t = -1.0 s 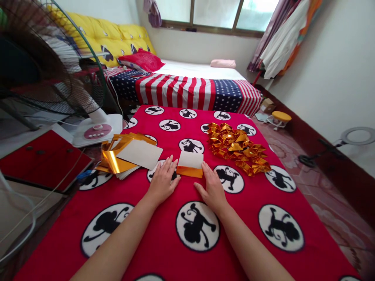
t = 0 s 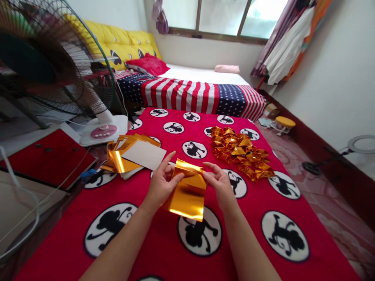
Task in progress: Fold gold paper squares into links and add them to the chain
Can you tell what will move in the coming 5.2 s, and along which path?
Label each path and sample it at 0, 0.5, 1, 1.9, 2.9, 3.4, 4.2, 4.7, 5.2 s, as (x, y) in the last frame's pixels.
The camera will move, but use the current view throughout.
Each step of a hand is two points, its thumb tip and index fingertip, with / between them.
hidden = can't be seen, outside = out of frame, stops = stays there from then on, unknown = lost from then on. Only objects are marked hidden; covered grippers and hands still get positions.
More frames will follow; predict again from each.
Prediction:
gold foil paper sheet with white back: (189, 190) (186, 187) (185, 185) (186, 179) (188, 182) (188, 182) (189, 181) stops
left hand: (183, 174)/(174, 152) (182, 175)/(183, 169) (183, 179)/(182, 169) (184, 178)/(183, 179) (183, 178)/(181, 173) (184, 178)/(181, 174) (182, 177)/(180, 171) (180, 176)/(180, 173) (180, 177)/(180, 175)
right hand: (204, 171)/(204, 164) (194, 181)/(195, 176) (193, 182)/(194, 174) (196, 179)/(196, 178) (197, 178)/(203, 175) (197, 177)/(203, 175) (198, 177)/(202, 174) (200, 177)/(204, 175) (200, 177)/(204, 171)

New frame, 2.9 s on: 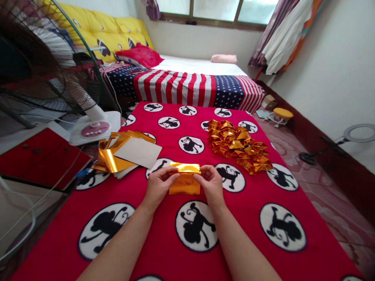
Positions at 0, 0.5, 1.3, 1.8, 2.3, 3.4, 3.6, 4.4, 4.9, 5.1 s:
left hand: (180, 175)/(178, 170) (180, 175)/(178, 170) (178, 174)/(177, 167) (176, 173)/(176, 170) (177, 174)/(176, 172) (177, 174)/(176, 171) (177, 174)/(176, 171) (175, 172)/(176, 174) (179, 175)/(176, 179) (177, 174)/(175, 178)

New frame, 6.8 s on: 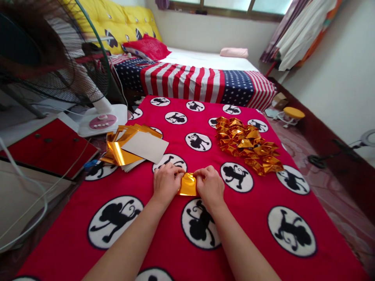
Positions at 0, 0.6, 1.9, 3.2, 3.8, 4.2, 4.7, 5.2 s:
left hand: (182, 172)/(184, 173) (187, 174)/(184, 173) (186, 174)/(184, 173) (185, 173)/(181, 175) (183, 170)/(181, 166) stops
right hand: (199, 174)/(195, 176) (199, 175)/(195, 175) (177, 203)/(189, 174) (197, 177)/(199, 177) (201, 173)/(202, 174) stops

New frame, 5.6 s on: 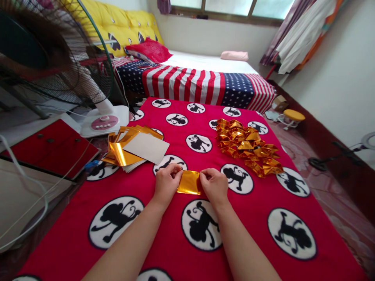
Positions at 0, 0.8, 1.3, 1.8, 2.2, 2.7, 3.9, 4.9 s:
right hand: (204, 174)/(200, 176) (200, 173)/(197, 175) (196, 174)/(197, 175) (206, 176)/(198, 174) (193, 173)/(198, 175) (206, 175)/(199, 174) (196, 174)/(199, 174) (180, 187)/(181, 170)

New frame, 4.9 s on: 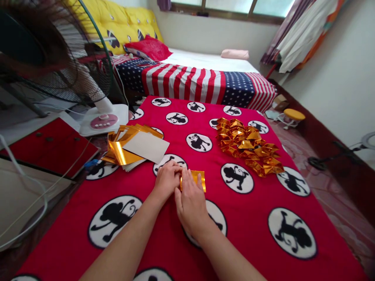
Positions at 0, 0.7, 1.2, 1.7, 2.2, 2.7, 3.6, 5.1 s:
gold foil paper sheet with white back: (194, 180) (191, 181) (186, 179) (189, 180) (191, 174) (200, 163) (196, 176) (195, 169)
left hand: (181, 171)/(186, 172) (183, 171)/(190, 171) (207, 185)/(206, 165) (183, 170)/(181, 157) (175, 170)/(180, 157) (182, 170)/(180, 154) (186, 174)/(186, 157) (180, 175)/(195, 170)
right hand: (180, 186)/(182, 169) (194, 191)/(200, 172) (193, 193)/(196, 173) (195, 192)/(199, 173) (203, 188)/(205, 169) (206, 172)/(207, 170) (204, 166)/(203, 166) (207, 176)/(202, 174)

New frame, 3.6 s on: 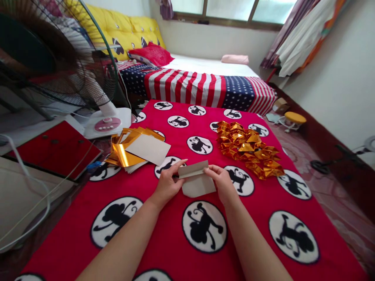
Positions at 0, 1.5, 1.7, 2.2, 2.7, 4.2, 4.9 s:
gold foil paper sheet with white back: (196, 179) (195, 171) stops
left hand: (186, 176)/(186, 160) (180, 178)/(195, 173) (189, 181)/(196, 176) (189, 173)/(194, 175) (189, 174)/(190, 177) (182, 171)/(183, 174) (181, 170)/(182, 173)
right hand: (204, 168)/(203, 169) (207, 178)/(202, 177) (208, 182)/(201, 180) (207, 177)/(203, 181) (206, 177)/(206, 183) (209, 174)/(208, 178) (208, 174)/(208, 178)

